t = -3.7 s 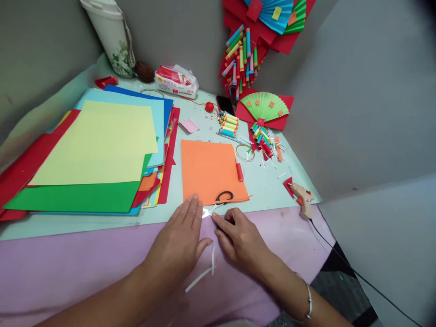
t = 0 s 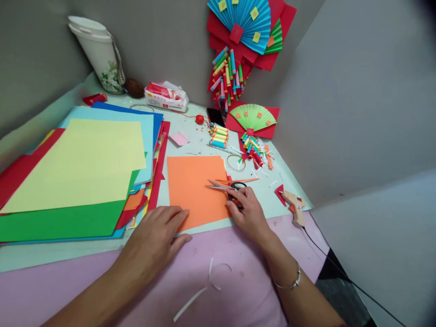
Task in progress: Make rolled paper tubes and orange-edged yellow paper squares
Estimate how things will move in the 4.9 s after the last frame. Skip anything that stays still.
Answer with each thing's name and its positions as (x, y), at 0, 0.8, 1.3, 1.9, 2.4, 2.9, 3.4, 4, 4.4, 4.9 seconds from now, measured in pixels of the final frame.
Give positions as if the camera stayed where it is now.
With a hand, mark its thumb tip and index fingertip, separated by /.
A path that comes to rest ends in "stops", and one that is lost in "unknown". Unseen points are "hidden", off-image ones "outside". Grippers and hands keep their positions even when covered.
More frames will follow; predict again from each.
thin orange paper strip: (240, 181) (250, 178) stops
left hand: (186, 232)/(188, 215) (193, 232)/(193, 214) (185, 225)/(182, 230) (195, 228)/(193, 231) (200, 226)/(195, 231) stops
right hand: (232, 201)/(227, 189) (207, 239)/(205, 219) (213, 226)/(208, 221) (214, 227)/(214, 230) (216, 228)/(217, 230) (222, 225)/(223, 228) (227, 222)/(227, 227) (228, 221)/(230, 227) stops

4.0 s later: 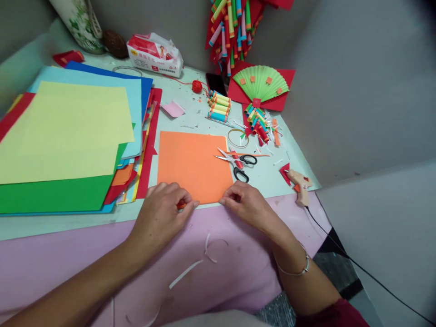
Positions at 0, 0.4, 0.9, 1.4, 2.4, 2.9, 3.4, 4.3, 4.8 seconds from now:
left hand: (195, 201)/(188, 207) (195, 200)/(188, 208) (195, 200)/(187, 208) (194, 201)/(187, 209) (193, 200)/(187, 208) (189, 205)/(182, 210) (184, 203)/(181, 211) (180, 203)/(172, 212) (178, 203)/(167, 211)
right hand: (224, 199)/(227, 205) (225, 198)/(227, 204) (225, 199)/(230, 203) (229, 198)/(232, 202) (236, 197)/(240, 201) stops

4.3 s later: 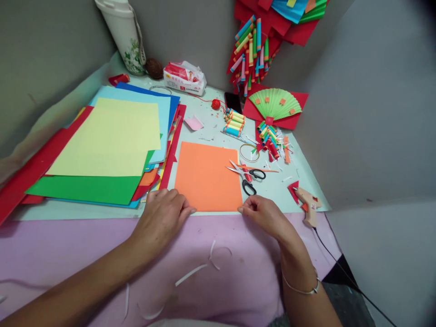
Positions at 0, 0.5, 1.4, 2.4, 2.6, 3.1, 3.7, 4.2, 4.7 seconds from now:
left hand: (193, 206)/(185, 214) (191, 206)/(181, 213) (184, 206)/(179, 212) (177, 206)/(171, 212) (176, 206)/(170, 212) (171, 209)/(174, 210) (184, 221)/(198, 213) (185, 227)/(198, 215) (183, 231)/(198, 215)

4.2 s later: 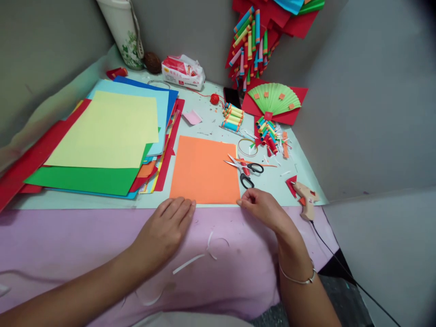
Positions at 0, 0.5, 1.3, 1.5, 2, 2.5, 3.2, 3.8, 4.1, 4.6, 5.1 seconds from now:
left hand: (182, 218)/(195, 207) (180, 222)/(195, 207) (184, 227)/(197, 205) (185, 225)/(197, 206) (192, 223)/(204, 203) stops
right hand: (242, 202)/(248, 206) (243, 202)/(248, 206) (242, 201)/(248, 206) (242, 201)/(248, 206) (242, 201)/(248, 206) (243, 201)/(248, 207) (216, 216)/(208, 208) (216, 202)/(214, 203) (215, 200)/(215, 204) (216, 200)/(218, 204) (219, 199)/(221, 203)

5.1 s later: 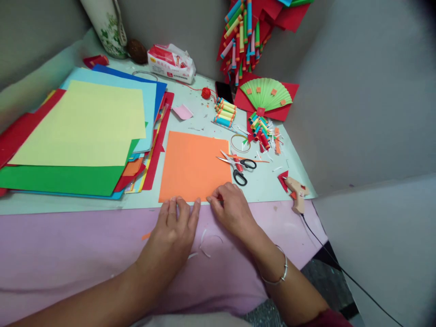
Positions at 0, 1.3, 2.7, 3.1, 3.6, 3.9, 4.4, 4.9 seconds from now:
left hand: (185, 224)/(196, 201) (185, 221)/(199, 200) (181, 226)/(186, 205) (180, 227)/(187, 205) (177, 228)/(187, 206) (173, 227)/(183, 205) (196, 230)/(212, 211) (198, 228)/(214, 210)
right hand: (211, 197)/(213, 201) (229, 192)/(227, 196) (216, 211)/(208, 203) (218, 210)/(210, 203) (222, 208)/(214, 204) (225, 202)/(221, 195) (224, 199)/(221, 201) (228, 198)/(225, 198)

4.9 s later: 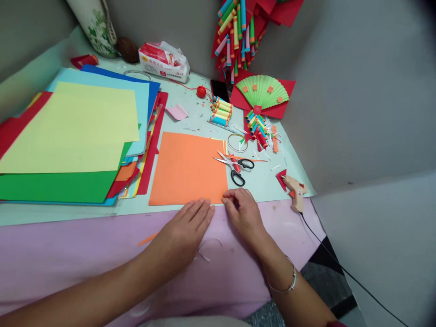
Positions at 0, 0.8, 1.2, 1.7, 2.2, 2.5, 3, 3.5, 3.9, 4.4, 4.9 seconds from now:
left hand: (197, 232)/(213, 212) (199, 228)/(209, 209) (198, 226)/(209, 208) (198, 227)/(210, 208) (200, 224)/(213, 206) (211, 223)/(216, 204) (215, 225)/(216, 204) (209, 228)/(207, 207) (184, 233)/(181, 209) (166, 232)/(162, 209) (166, 231)/(162, 208)
right hand: (227, 199)/(224, 199) (228, 199)/(222, 200) (224, 210)/(214, 206) (222, 211)/(214, 209) (234, 205)/(224, 199) (235, 205)/(225, 199) (227, 209)/(219, 207) (227, 215)/(219, 205) (228, 214)/(219, 206) (227, 216)/(214, 203) (229, 218)/(215, 203)

